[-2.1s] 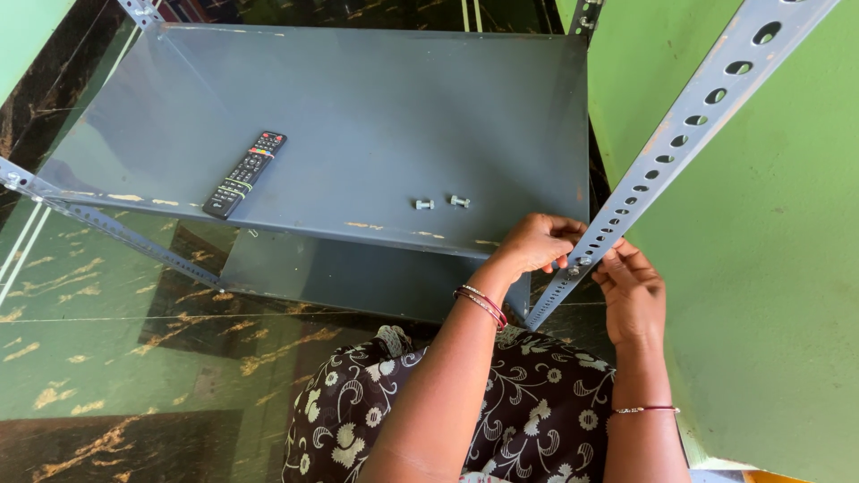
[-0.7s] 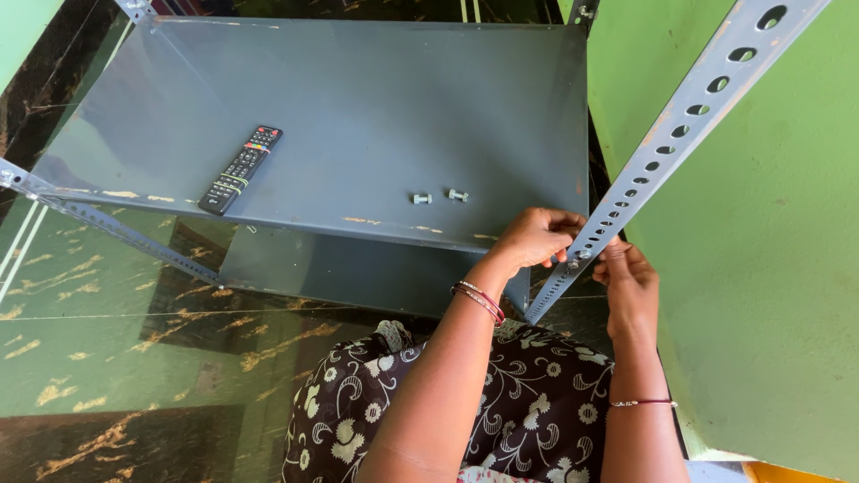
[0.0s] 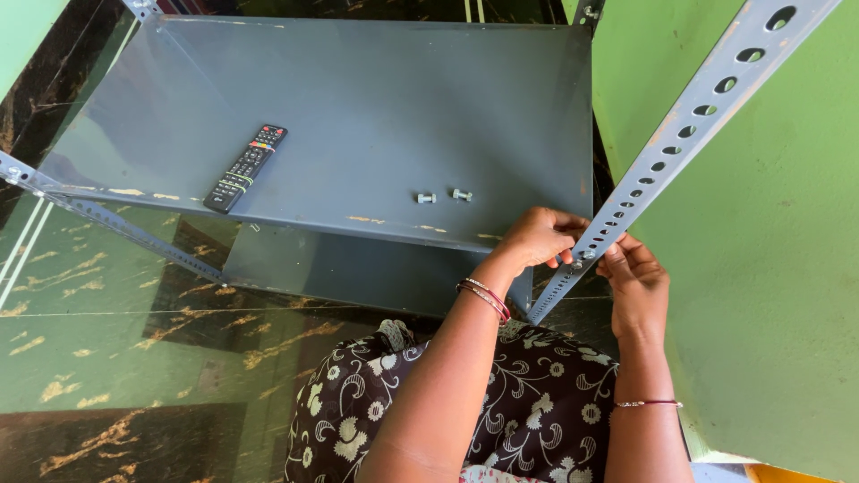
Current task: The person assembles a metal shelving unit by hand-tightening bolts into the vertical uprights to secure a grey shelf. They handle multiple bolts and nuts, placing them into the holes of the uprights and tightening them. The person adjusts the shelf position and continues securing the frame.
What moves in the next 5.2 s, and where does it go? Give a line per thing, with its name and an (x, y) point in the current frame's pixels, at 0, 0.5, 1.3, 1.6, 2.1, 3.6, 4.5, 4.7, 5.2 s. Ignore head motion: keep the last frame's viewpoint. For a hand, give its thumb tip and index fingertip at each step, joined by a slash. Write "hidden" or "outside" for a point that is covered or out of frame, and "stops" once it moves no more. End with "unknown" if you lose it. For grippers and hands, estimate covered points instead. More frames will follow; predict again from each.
small silver nut: hidden hidden hidden hidden hidden (494, 262) (502, 262) (504, 264) (511, 270)
left hand: (580, 236)/(590, 230) (580, 234)/(588, 232) (579, 237)/(588, 232) (579, 238)/(589, 233) (579, 238)/(589, 233) (487, 263)/(495, 250) (495, 266)/(504, 252) (493, 267)/(505, 254) (501, 271)/(511, 255)
right hand: (610, 243)/(605, 236) (612, 239)/(605, 241) (610, 235)/(600, 240) (626, 235)/(610, 240) (613, 236)/(604, 238) (527, 277)/(530, 260) (527, 274)/(527, 260) (527, 274)/(527, 261) (535, 260)/(524, 275)

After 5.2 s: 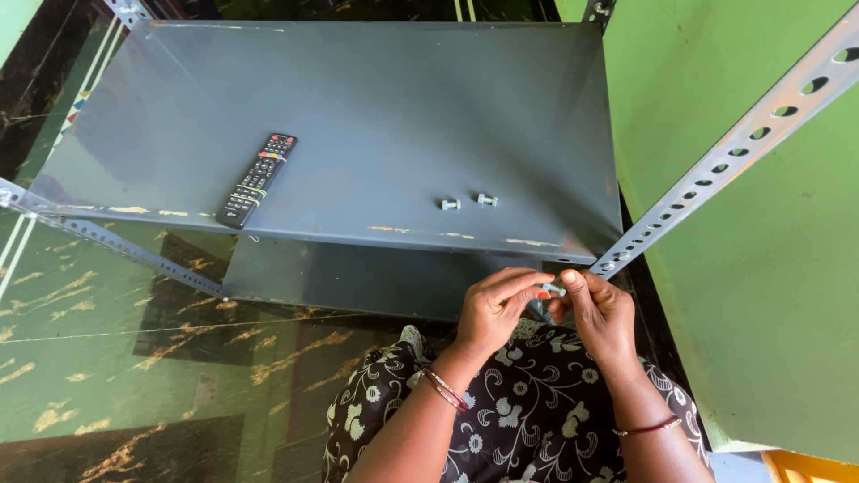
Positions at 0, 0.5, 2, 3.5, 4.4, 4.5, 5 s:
silver hex bolt: (556, 290) (548, 282) (438, 203) stops
small silver nut: (548, 287) (542, 281) (433, 205) stops
silver hex bolt: (608, 266) (608, 266) (643, 254) (610, 264) stops
left hand: (536, 288)/(547, 271) (536, 285)/(543, 269) (416, 202)/(412, 179) (597, 255)/(609, 240) (598, 250)/(613, 237) (600, 245)/(615, 235) (603, 249)/(619, 242)
right hand: (567, 273)/(555, 288) (563, 278)/(551, 305) (660, 256)/(642, 267) (633, 273)/(602, 275) (617, 266)/(622, 274) stops

